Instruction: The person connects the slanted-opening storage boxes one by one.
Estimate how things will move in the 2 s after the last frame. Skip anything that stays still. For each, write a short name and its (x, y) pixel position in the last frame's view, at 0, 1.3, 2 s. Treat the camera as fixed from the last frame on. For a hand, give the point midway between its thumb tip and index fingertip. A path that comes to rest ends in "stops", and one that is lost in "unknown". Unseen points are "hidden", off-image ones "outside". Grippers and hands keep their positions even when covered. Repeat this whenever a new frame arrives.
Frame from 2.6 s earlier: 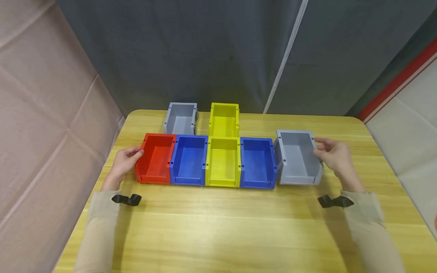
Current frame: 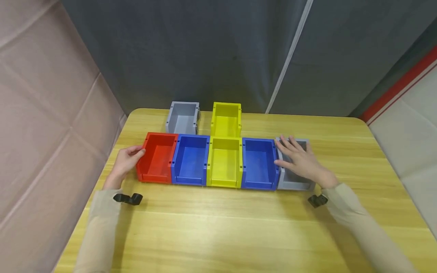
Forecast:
right hand: (276, 151) (274, 140) (255, 114)

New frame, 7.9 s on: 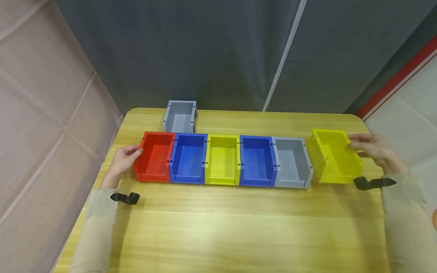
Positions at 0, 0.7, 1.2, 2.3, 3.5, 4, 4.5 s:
yellow storage box: (335, 156) (334, 158) (332, 158) (328, 161) stops
right hand: (349, 141) (347, 133) (319, 139) (314, 144) (307, 143) unknown

